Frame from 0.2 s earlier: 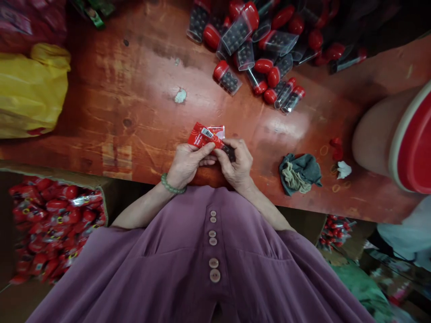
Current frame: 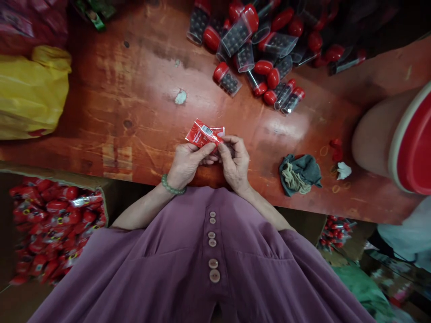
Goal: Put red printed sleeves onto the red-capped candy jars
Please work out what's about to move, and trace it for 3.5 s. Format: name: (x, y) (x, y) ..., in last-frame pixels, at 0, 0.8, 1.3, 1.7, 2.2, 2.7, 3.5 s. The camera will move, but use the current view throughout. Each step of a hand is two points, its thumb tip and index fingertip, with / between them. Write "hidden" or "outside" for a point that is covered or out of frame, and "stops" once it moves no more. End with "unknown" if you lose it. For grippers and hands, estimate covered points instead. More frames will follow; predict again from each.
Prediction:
red-capped candy jar: (223, 148) (213, 142) (212, 140) (205, 138) (206, 136) (190, 145) (53, 231)
red printed sleeve with barcode: (203, 135) (187, 129) (188, 127) (187, 119) (198, 130) (185, 141) (51, 234)
left hand: (218, 141)/(215, 148) (209, 135)/(209, 132) (212, 137)/(213, 132) (201, 131)/(205, 135) (210, 138)/(211, 144) (197, 153)/(203, 152) (76, 224)/(71, 216)
right hand: (221, 145)/(219, 140) (215, 151)/(216, 136) (209, 149)/(211, 140) (205, 151)/(211, 139) (205, 151)/(210, 135) (190, 161)/(198, 161) (218, 148)/(214, 142)

